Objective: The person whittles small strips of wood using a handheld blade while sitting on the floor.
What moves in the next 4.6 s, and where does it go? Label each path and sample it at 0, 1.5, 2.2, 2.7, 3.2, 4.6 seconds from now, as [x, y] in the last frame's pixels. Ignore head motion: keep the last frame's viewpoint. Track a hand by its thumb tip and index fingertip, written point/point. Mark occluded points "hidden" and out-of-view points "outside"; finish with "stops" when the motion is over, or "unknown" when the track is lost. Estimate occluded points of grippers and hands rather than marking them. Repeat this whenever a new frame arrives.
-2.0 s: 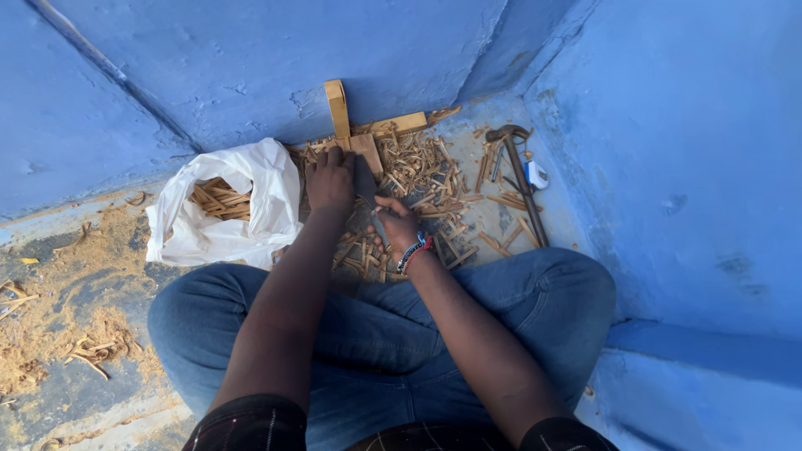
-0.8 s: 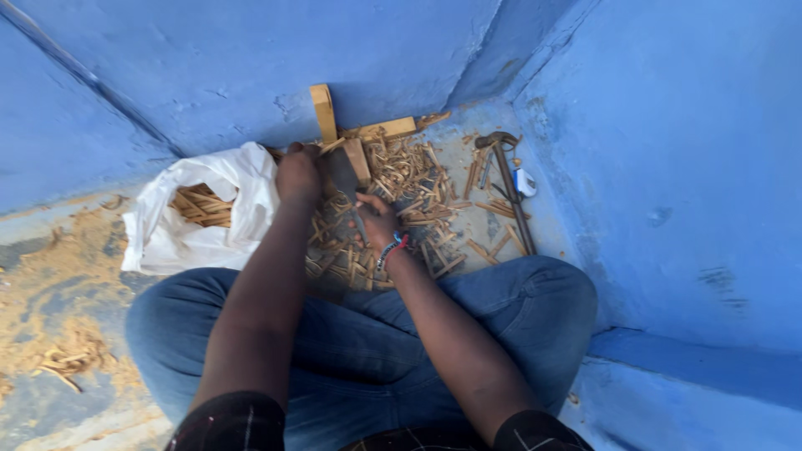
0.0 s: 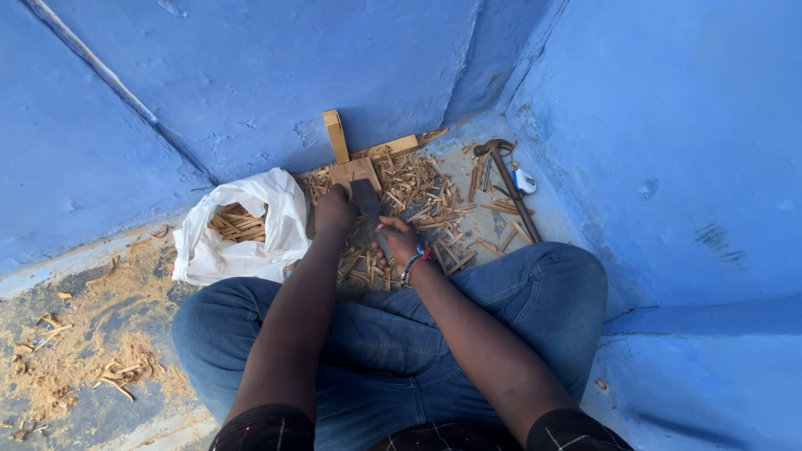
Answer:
wide flat chisel blade: [373, 219] [376, 225] [358, 213] [367, 205] [356, 206] [407, 186]
small wood strip: hidden hidden hidden [346, 186] hidden [335, 161]
left hand: [355, 201]/[347, 198] [346, 202]/[341, 194] [339, 208]/[330, 186] [344, 205]/[336, 199] [340, 201]/[335, 191] [317, 145]/[316, 154]
right hand: [380, 226]/[378, 219] [383, 239]/[382, 229] [363, 225]/[363, 219] [373, 220]/[373, 212] [363, 215]/[362, 209] [416, 195]/[414, 185]

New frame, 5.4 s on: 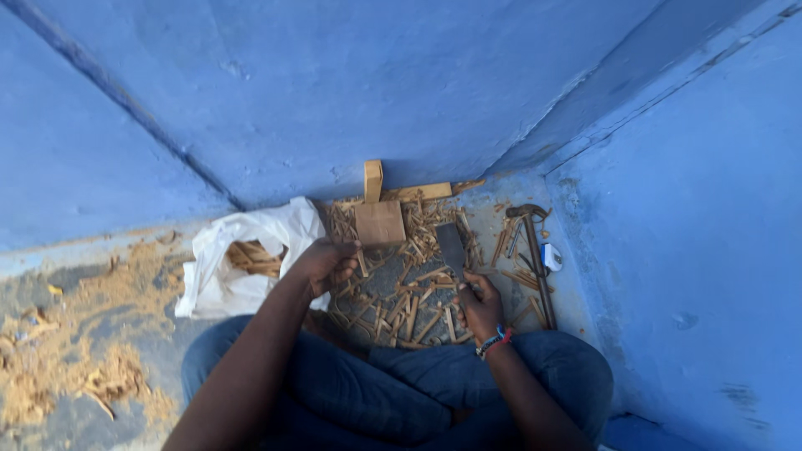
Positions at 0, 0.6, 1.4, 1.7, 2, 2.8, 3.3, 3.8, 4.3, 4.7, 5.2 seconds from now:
wide flat chisel blade: [457, 271] [478, 254] [513, 231] [506, 238] [491, 236] [459, 246] [456, 248] [448, 248] [443, 248] stops
small wood strip: hidden hidden hidden hidden hidden [438, 243] [448, 252] [424, 233] [410, 215] [412, 216] [402, 217]
left hand: [356, 248]/[356, 251] [290, 272]/[284, 266] [430, 314]/[420, 300] [427, 323]/[416, 309] [420, 314]/[417, 305] [434, 236]/[443, 215] [449, 245]/[462, 223] [420, 225]/[417, 220] [412, 216]/[410, 205] [414, 218]/[414, 210] [397, 204]/[396, 208]
right hand: [462, 288]/[462, 276] [477, 269]/[479, 259] [512, 252]/[513, 242] [507, 252]/[509, 242] [492, 253]/[493, 243] [464, 259]/[463, 250] [461, 261]/[459, 252] [455, 263]/[453, 253] [451, 266]/[449, 256] stops

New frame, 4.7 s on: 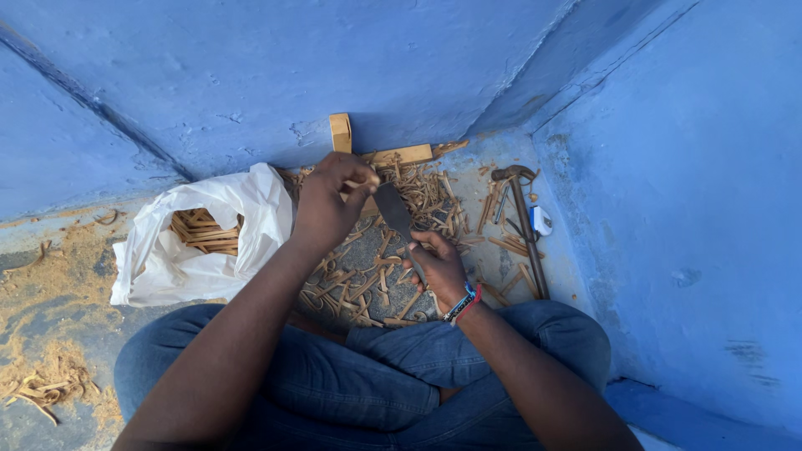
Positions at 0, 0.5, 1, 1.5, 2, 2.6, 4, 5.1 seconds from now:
wide flat chisel blade: [402, 228] [400, 227] [400, 229] [407, 230] [380, 239] [383, 254] [359, 245] [354, 241]
small wood strip: [366, 183] [358, 188] [349, 182] [341, 177] [342, 184] [342, 193] stops
left hand: [370, 187]/[369, 177] [353, 173]/[352, 178] [342, 197]/[354, 191] [347, 215]/[346, 195] [345, 219]/[345, 206] [347, 235]/[342, 179] [362, 244]/[363, 219] [355, 253]/[358, 224]
right hand: [411, 245]/[409, 235] [410, 245]/[408, 235] [409, 246]/[409, 235] [412, 246]/[413, 233] [383, 262]/[386, 247] [381, 276]/[390, 252] [363, 278]/[366, 261] [361, 276]/[358, 263]

